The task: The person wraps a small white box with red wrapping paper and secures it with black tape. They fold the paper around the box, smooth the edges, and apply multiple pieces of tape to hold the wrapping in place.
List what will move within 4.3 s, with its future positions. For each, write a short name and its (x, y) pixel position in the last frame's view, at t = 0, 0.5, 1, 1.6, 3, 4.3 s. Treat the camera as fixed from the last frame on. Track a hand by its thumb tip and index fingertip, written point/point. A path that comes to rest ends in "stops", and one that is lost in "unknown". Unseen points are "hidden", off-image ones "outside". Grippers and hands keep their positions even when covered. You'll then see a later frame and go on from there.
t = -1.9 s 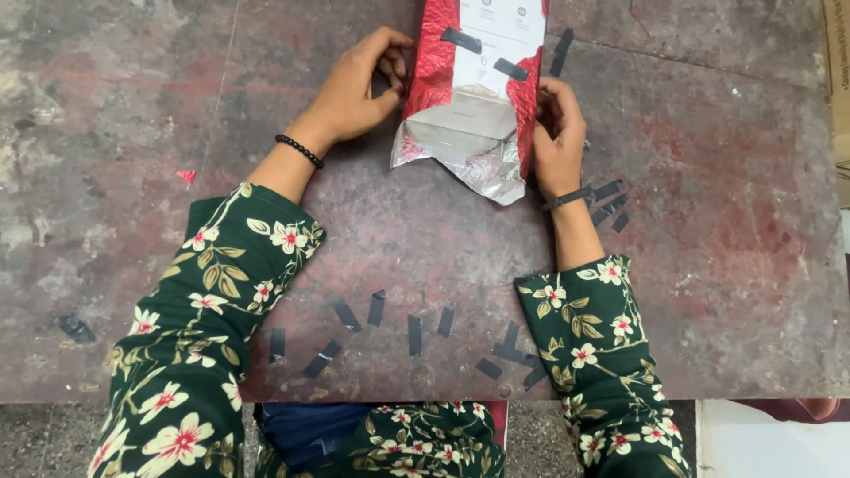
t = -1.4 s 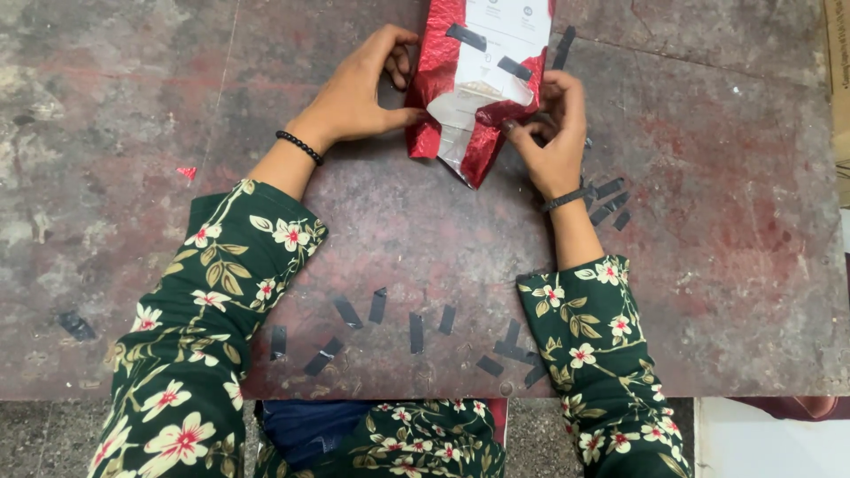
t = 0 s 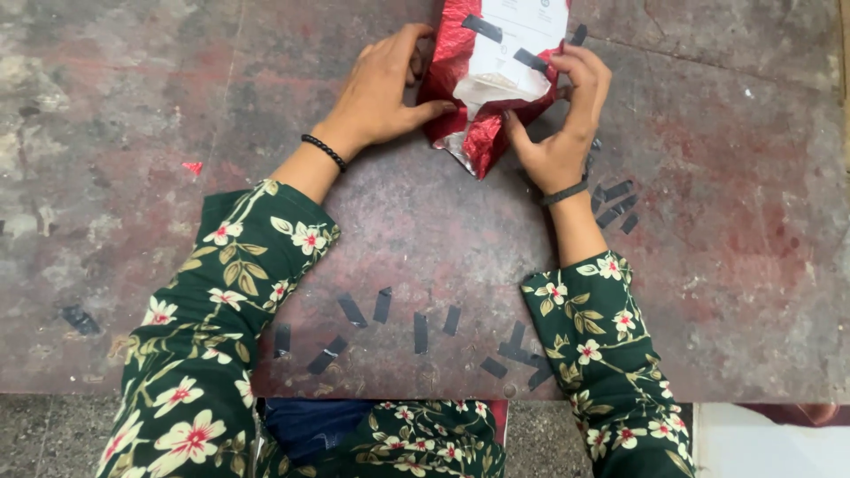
white box in red wrapping paper: (497, 64) (501, 55) (497, 55) (495, 50) (504, 50) (508, 46)
left hand: (449, 108)/(432, 32) (451, 106)/(431, 44) (448, 122)/(442, 58) (443, 82)/outside (465, 86)/(491, 89) (498, 117)/(526, 57)
right hand: (504, 111)/(553, 60) (481, 105)/(545, 56) (518, 105)/(562, 56) (497, 94)/(549, 47) (510, 164)/(522, 149) (527, 104)/(532, 107)

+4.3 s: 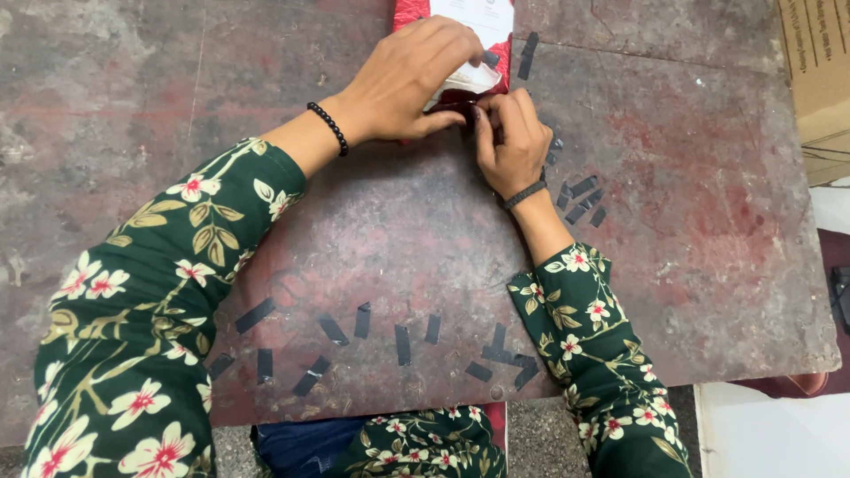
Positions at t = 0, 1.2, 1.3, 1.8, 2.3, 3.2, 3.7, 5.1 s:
black tape strip: (583, 186) (588, 184) (588, 184) (589, 176) (520, 125) (492, 100) (497, 102) (486, 98)
left hand: (455, 122)/(471, 64) (464, 92)/(475, 61) (463, 92)/(475, 60) (462, 86)/(469, 63) (456, 87)/(464, 63) stops
right hand: (480, 108)/(485, 109) (612, 179)/(616, 176) (607, 178)/(613, 174) (598, 166)/(603, 161) (520, 133)/(533, 97) (487, 112)/(516, 77) (503, 115)/(512, 116) (482, 98)/(497, 86)

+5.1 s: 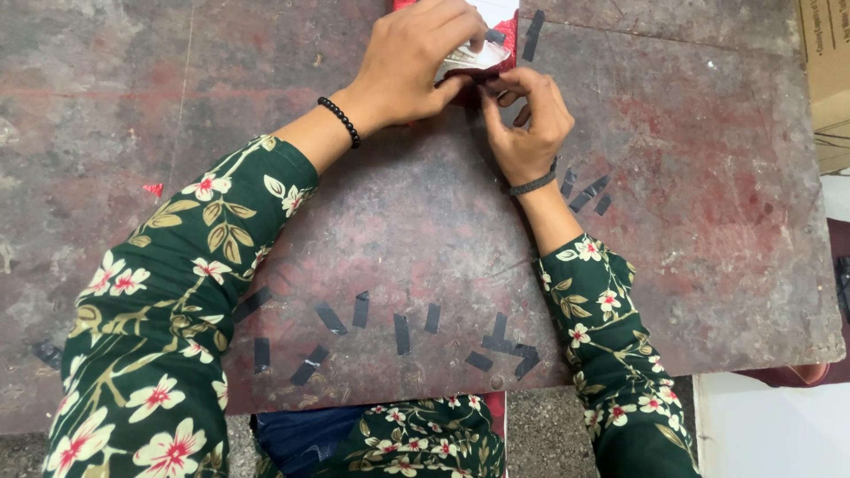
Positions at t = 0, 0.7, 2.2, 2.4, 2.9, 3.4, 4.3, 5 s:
white box in red wrapping paper: (458, 44) (458, 46) (461, 61) (451, 59) (451, 59) (451, 59) (449, 39) (454, 44)
black tape strip: (567, 182) (567, 182) (567, 182) (567, 182) (570, 175) (579, 167) (518, 33) (506, 40)
left hand: (457, 75)/(468, 43) (461, 81)/(470, 44) (470, 102)/(488, 45) (556, 170)/(553, 159) (552, 202)/(561, 188) (547, 180)/(565, 164) (482, 71)/(486, 21) (490, 70)/(485, 20)
right hand: (488, 86)/(504, 74) (489, 80)/(522, 62) (613, 115)/(620, 104) (608, 160)/(606, 152) (578, 179)/(581, 165) (588, 160)/(590, 151) (522, 34)/outside (511, 47)/(516, 32)

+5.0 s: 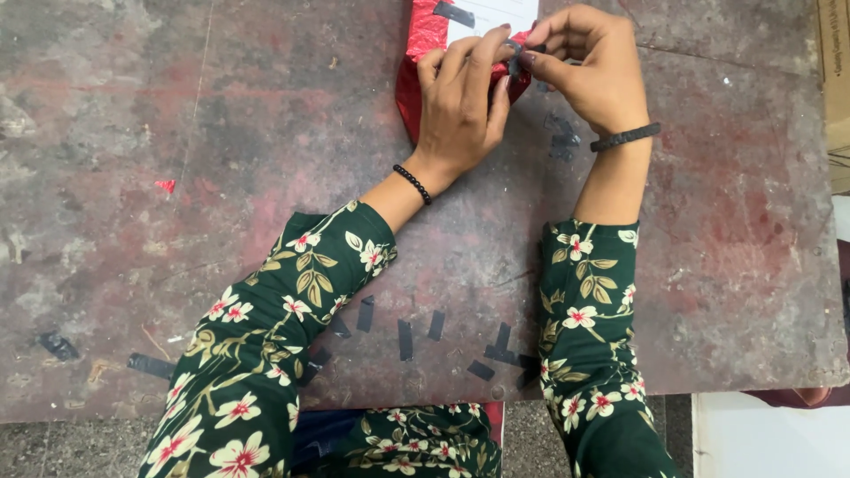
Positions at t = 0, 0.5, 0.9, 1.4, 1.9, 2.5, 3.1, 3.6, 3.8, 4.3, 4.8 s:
white box in red wrapping paper: (469, 49) (472, 50) (470, 49) (468, 54) (455, 63) (456, 60) stops
black tape strip: (523, 49) (523, 48) (520, 53) (519, 54) (502, 59) stops
left hand: (505, 78)/(504, 28) (509, 82)/(509, 58) (512, 93)/(512, 65) (513, 94)/(511, 65) (377, 102)/(368, 77) (399, 120)/(401, 108) (411, 132)/(399, 104) (413, 125)/(414, 120) (417, 128)/(418, 121) stops
right hand: (527, 55)/(534, 41) (523, 57)/(542, 29) (548, 38)/(562, 17) (538, 42)/(549, 26) (505, 113)/(513, 109) (444, 134)/(443, 127) (427, 121)/(427, 113) (434, 133)/(438, 125) (438, 128)/(436, 109) (447, 118)/(454, 99) (435, 89)/(441, 81)

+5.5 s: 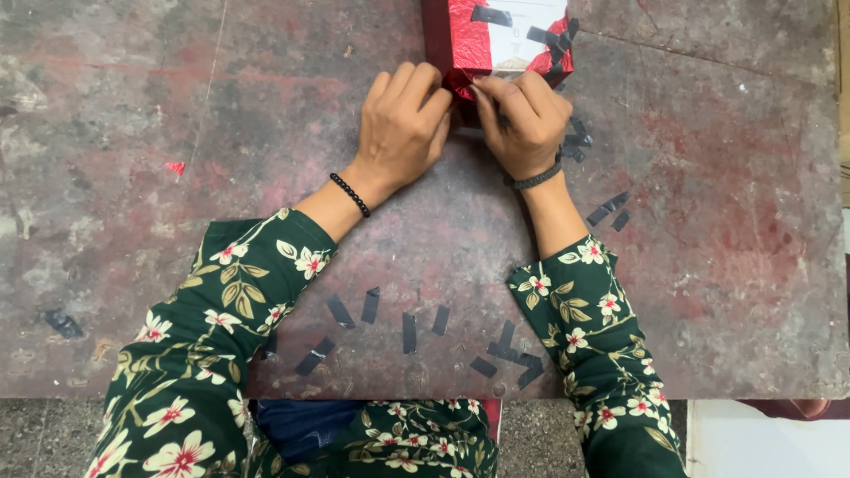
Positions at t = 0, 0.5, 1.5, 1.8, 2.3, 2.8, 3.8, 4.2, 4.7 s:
white box in red wrapping paper: (499, 49) (497, 53) (494, 53) (496, 47) (492, 46) (496, 30) stops
left hand: (447, 111)/(443, 102) (446, 92)/(460, 60) (445, 85)/(454, 67) (450, 85)/(463, 74) stops
right hand: (476, 82)/(483, 81) (475, 89)/(480, 84) (476, 87)/(477, 87) (474, 88)/(479, 93) (585, 54)/(579, 49) (573, 47)/(579, 31) (570, 41)/(587, 35) (577, 29)/(585, 25) (581, 33)/(587, 31)

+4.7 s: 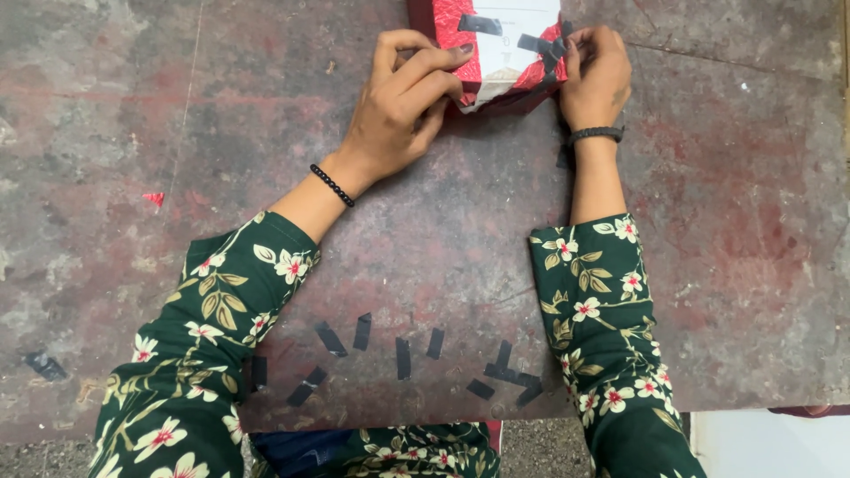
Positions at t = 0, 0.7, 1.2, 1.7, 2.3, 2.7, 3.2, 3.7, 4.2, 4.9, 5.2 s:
white box in red wrapping paper: (489, 50) (488, 53) (489, 56) (490, 59) (487, 64) stops
black tape strip: (567, 31) (568, 34) (571, 35) (600, 28) (491, 97) (478, 114) (493, 109) (601, 76) (602, 47) (601, 90) (598, 94)
short black tape strip: hidden hidden hidden (581, 43) (500, 134) (488, 144) (476, 130) (492, 195) (472, 150) stops
left hand: (441, 98)/(451, 93) (440, 98)/(452, 93) (440, 98)/(452, 93) (445, 101)/(459, 71) (464, 120)/(466, 78) (457, 116)/(459, 92) (462, 120)/(458, 112) (477, 188)/(480, 176) (458, 143)/(456, 121) stops
right hand: (572, 46)/(578, 43) (570, 53)/(572, 48) (586, 41)/(589, 41) (622, 16)/(623, 21) (514, 98)/(514, 95) (495, 120)/(496, 110) (521, 108)/(522, 104) (648, 63)/(643, 51) (613, 61)/(640, 28) (593, 106)/(615, 79) (588, 110)/(618, 60)

